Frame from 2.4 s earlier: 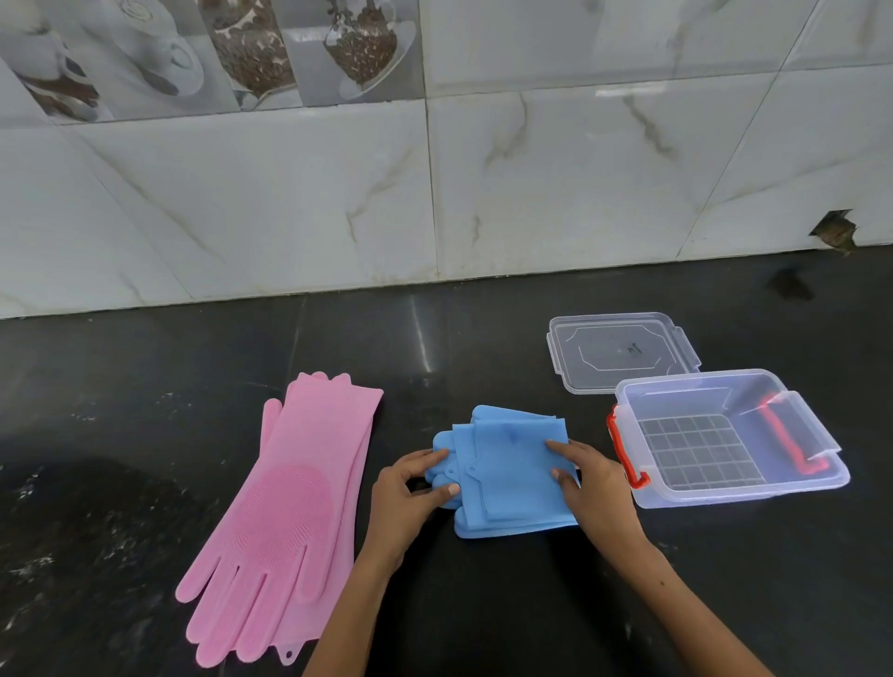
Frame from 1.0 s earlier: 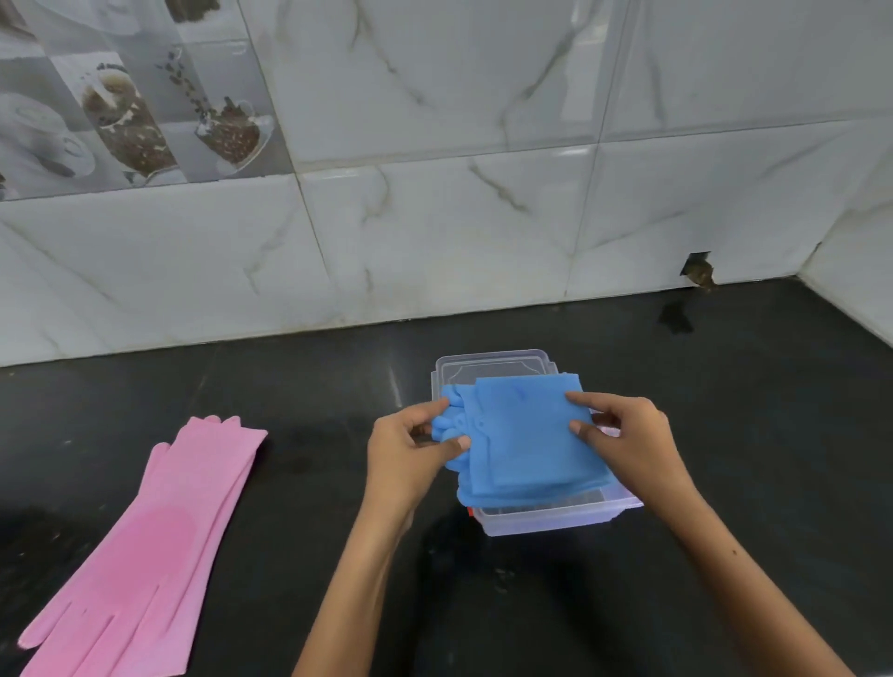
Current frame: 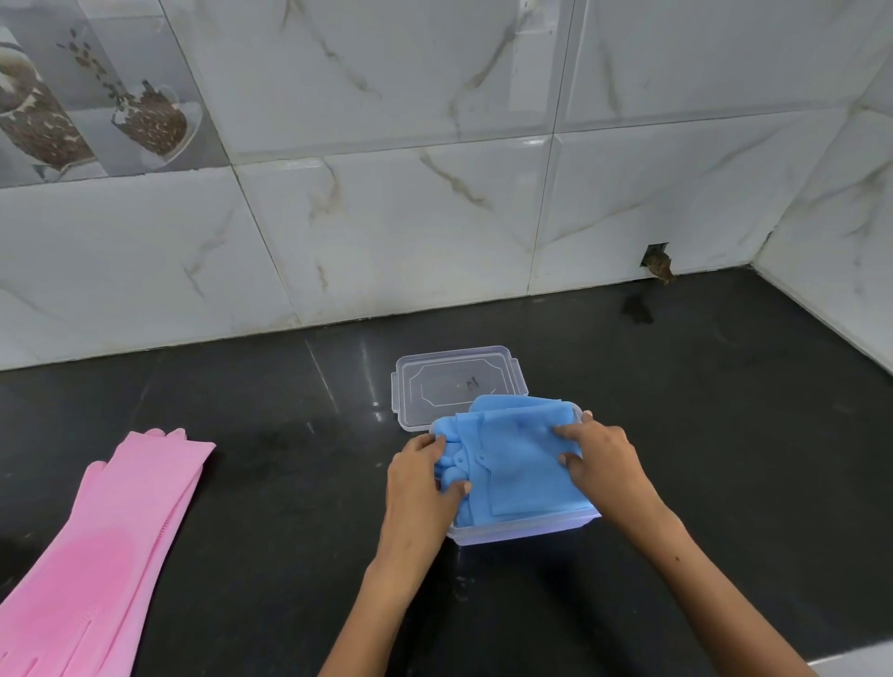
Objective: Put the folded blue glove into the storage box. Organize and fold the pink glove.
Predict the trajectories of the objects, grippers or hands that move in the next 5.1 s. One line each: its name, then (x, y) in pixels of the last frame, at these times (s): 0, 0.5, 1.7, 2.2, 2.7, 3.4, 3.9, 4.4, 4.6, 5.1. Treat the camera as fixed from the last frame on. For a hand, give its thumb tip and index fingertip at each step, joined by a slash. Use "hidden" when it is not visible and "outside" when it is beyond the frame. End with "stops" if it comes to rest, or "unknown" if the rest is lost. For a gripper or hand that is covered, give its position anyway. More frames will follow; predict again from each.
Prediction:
folded blue rubber gloves: (511, 461) (506, 472) (494, 471) (510, 461) (532, 446) stops
pink rubber glove: (87, 565) (87, 565) (87, 565) (87, 565) (87, 565) (96, 576) (96, 576) (92, 582) (122, 566) (260, 548)
left hand: (468, 477)/(438, 425) (473, 481)/(473, 423) (456, 487)/(465, 450) (472, 473)/(475, 443) (383, 445)/(397, 417) (33, 622)/(54, 590) (8, 609)/(9, 590) (13, 600)/(20, 590) (49, 565)/(64, 553) (230, 470)/(254, 455)
right hand: (565, 452)/(551, 422) (545, 459)/(528, 439) (533, 474)/(515, 448) (543, 465)/(521, 442) (415, 455)/(410, 442) (162, 559)/(156, 543) (155, 544)/(144, 532) (157, 533)/(149, 539) (211, 531)/(192, 536) (273, 556)/(274, 550)

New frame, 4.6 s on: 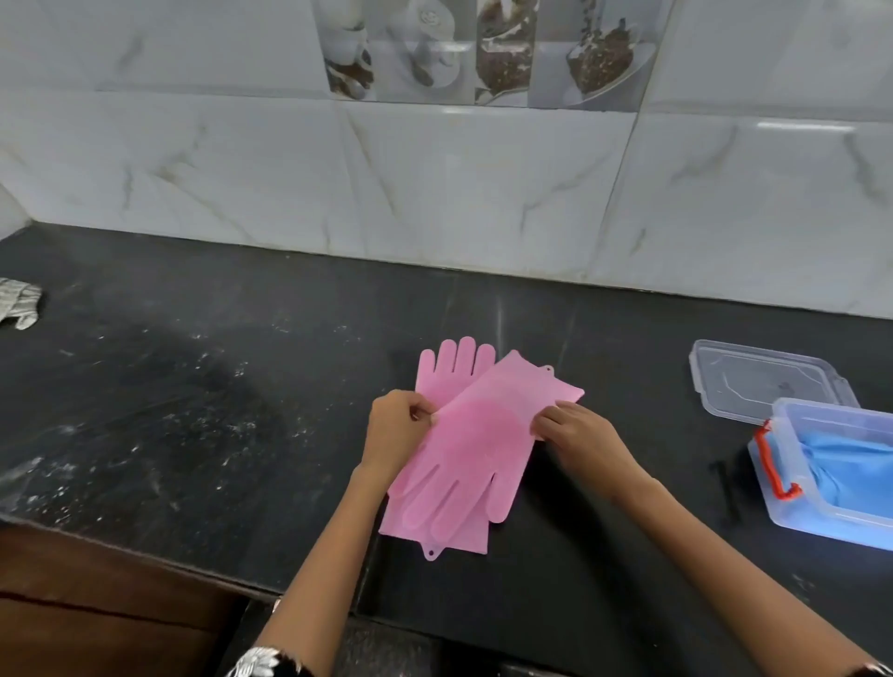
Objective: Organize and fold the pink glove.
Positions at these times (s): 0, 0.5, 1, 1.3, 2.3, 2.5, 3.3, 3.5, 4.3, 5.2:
pink rubber glove: (477, 440) (590, 470) (599, 465) (617, 482) (629, 475) stops
pink rubber glove: (435, 405) (435, 405) (435, 405) (435, 405) (435, 405) (435, 405) (456, 443) (485, 450) (506, 454) (510, 454)
left hand: (425, 418)/(434, 413) (564, 393)/(580, 387) (554, 447)/(560, 454) (554, 406)/(568, 418) (579, 438)/(579, 432) (578, 438)/(580, 431) (411, 443)/(421, 428) (441, 454)/(446, 439) (467, 457)/(467, 441) (479, 446)/(483, 430)
right hand: (552, 439)/(537, 438) (607, 481)/(598, 476) (643, 441)/(630, 437) (665, 481)/(660, 480) (668, 439)/(671, 430) (671, 441)/(674, 431) (499, 416)/(505, 423) (525, 416)/(524, 421) (553, 427)/(551, 427) (659, 445)/(667, 431)

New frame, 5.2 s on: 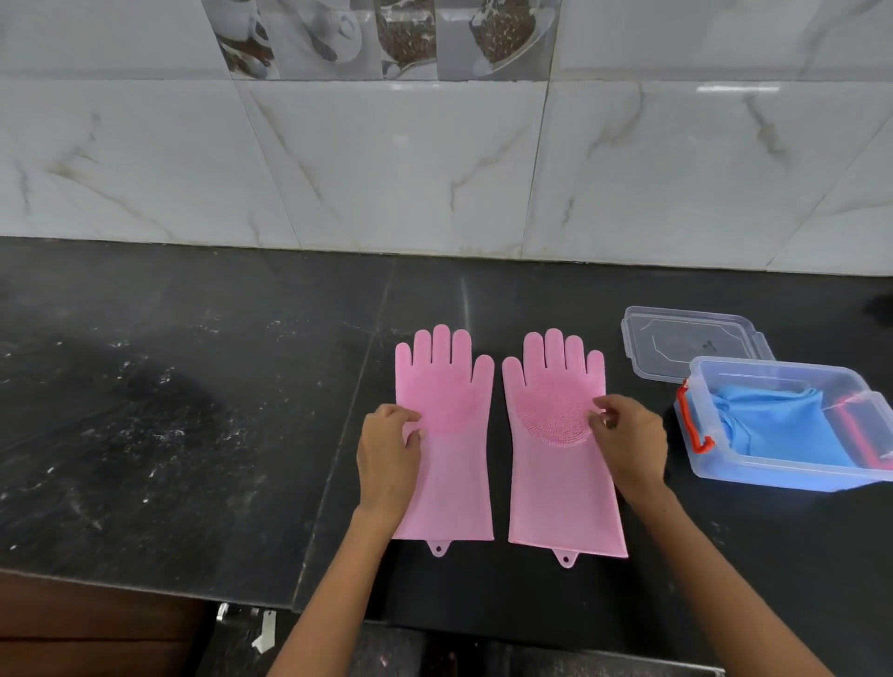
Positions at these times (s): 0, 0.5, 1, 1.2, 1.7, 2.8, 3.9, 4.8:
pink rubber glove: (561, 442) (563, 435) (564, 430) (550, 429) (452, 447) (442, 436) (432, 435) (438, 442)
pink rubber glove: (446, 436) (428, 437) stops
left hand: (413, 430)/(417, 414) (616, 471)/(599, 471) (601, 470)/(597, 468) (544, 451)/(542, 445) (418, 475)/(414, 478) (397, 389)/(393, 390) (393, 396)/(391, 401) (409, 373)/(403, 372)
right hand: (588, 412)/(596, 398) (599, 388)/(607, 395) (593, 384)/(594, 378) (565, 362)/(563, 355) (444, 384)/(447, 375) (482, 382)/(489, 378) (470, 467)/(479, 450) (487, 361)/(499, 355)

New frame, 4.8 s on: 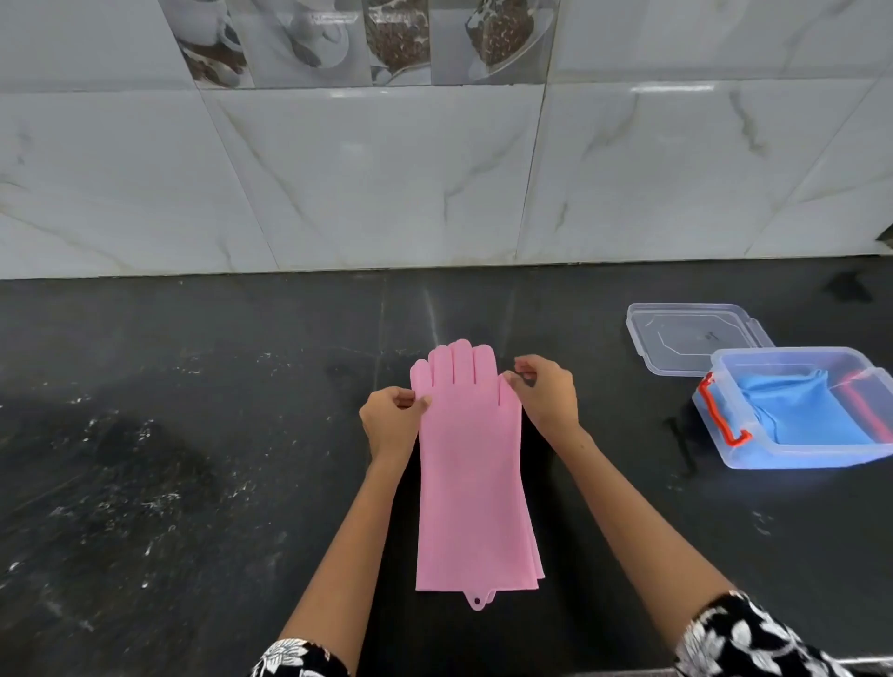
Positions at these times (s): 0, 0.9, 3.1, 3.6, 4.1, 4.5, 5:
pink rubber glove: (472, 468) (476, 462) (484, 464) (478, 429) (478, 418) (476, 401) (475, 402)
pink rubber glove: (474, 470) (476, 460) (485, 465) (479, 430) (479, 418) (474, 401) (473, 401)
left hand: (428, 397)/(420, 395) (432, 424)/(424, 427) unknown
right hand: (509, 375)/(518, 367) (511, 435)/(521, 437) (541, 471)/(520, 460) (539, 431)/(530, 428) (544, 433)/(517, 393) (524, 375)/(531, 417) (518, 432)/(523, 420)

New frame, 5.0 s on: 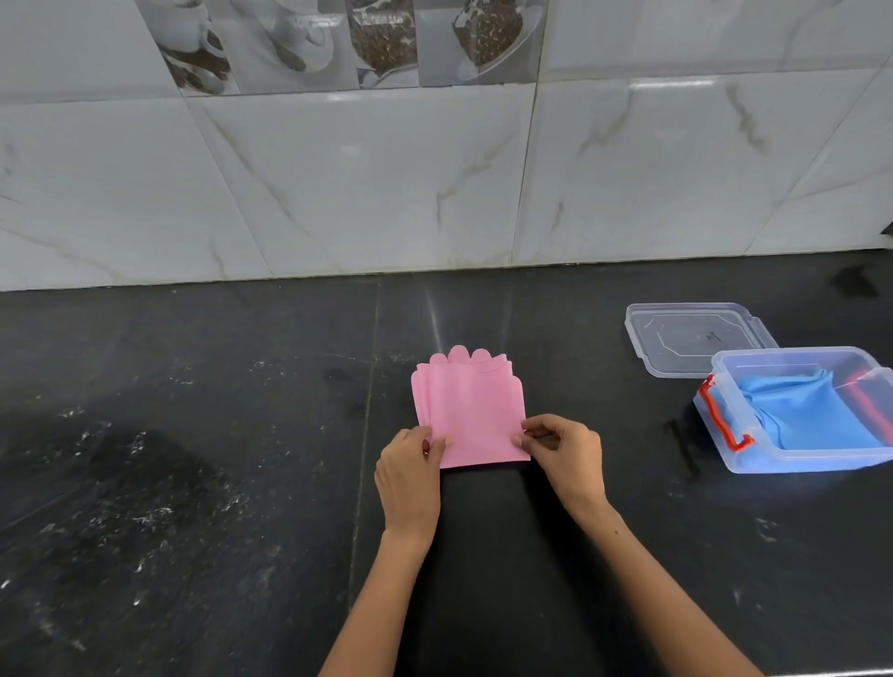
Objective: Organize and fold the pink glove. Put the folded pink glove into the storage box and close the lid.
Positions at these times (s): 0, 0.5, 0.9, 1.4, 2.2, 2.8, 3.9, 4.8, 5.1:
pink rubber glove: (470, 409) (469, 408) (469, 409) (456, 408) (474, 403) (502, 398) (518, 441) (577, 422) (719, 385)
pink rubber glove: (467, 409) (469, 408) (469, 409) (456, 408) (474, 403) (502, 400) (518, 445) (577, 427) (719, 391)
left hand: (445, 437)/(435, 441) (432, 427)/(432, 437) (428, 429)/(431, 441) (434, 426)/(429, 436) (441, 396)/(447, 367) (490, 412)/(468, 406) (498, 479)/(470, 427) (552, 459)/(513, 389) (702, 421)/(649, 345)
right hand: (514, 440)/(519, 427) (513, 418)/(523, 430) (515, 435)/(518, 432) (458, 413)/(456, 375) (497, 454)/(481, 434) (542, 399)/(537, 380) (558, 442)/(552, 412) (627, 413)/(625, 377) (787, 381)/(789, 339)

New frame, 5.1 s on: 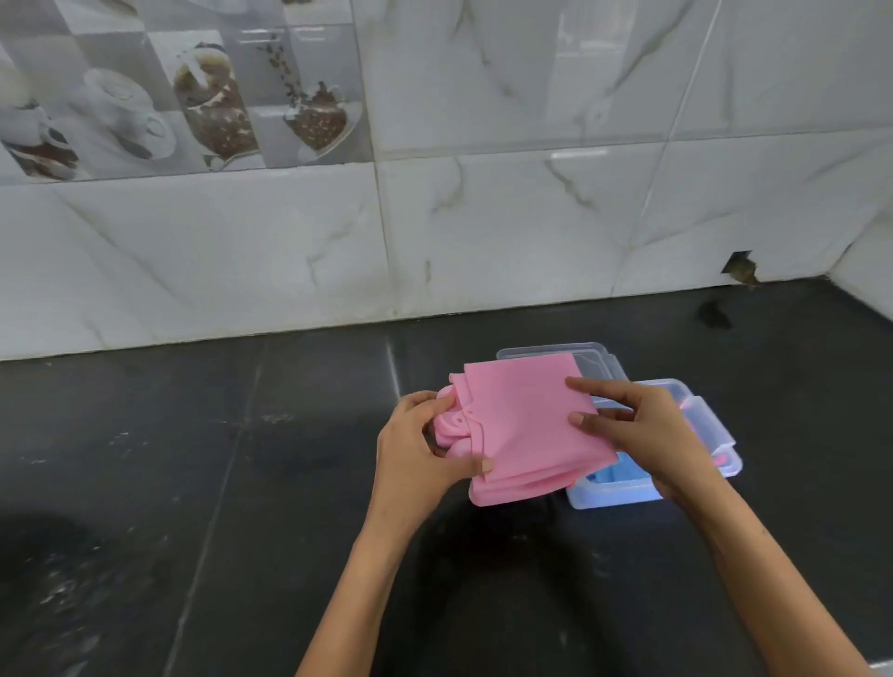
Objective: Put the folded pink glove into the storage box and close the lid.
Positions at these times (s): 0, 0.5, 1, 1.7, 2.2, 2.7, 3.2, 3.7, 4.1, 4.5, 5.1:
pink rubber glove: (527, 426) (646, 431) (645, 416) (640, 427) (639, 456) (626, 460) (635, 450) stops
pink rubber glove: (527, 431) (649, 436) (648, 421) (642, 432) (641, 460) (628, 465) (637, 453) stops
clear plastic lid: (579, 356) (579, 356) (579, 356) (579, 356) (579, 356) (579, 356) (579, 356) (579, 356) (564, 375) (572, 368) (640, 364)
left hand: (492, 464)/(455, 394) (632, 453)/(591, 403) (632, 441)/(589, 382) (623, 443)/(605, 385) (622, 475)/(606, 418) (595, 469)/(594, 421) (599, 458)/(608, 424) (526, 373)/(527, 365) (520, 386)/(528, 377) (512, 378)/(524, 359) (569, 360)/(569, 332)
right hand: (571, 419)/(568, 381) (687, 431)/(676, 403) (689, 420)/(688, 389) (676, 451)/(652, 399) (672, 474)/(639, 424) (671, 461)/(639, 435) (678, 467)/(647, 449) (671, 365)/(656, 361) (657, 390)/(630, 380) (652, 387)/(638, 364) (740, 339)/(738, 340)

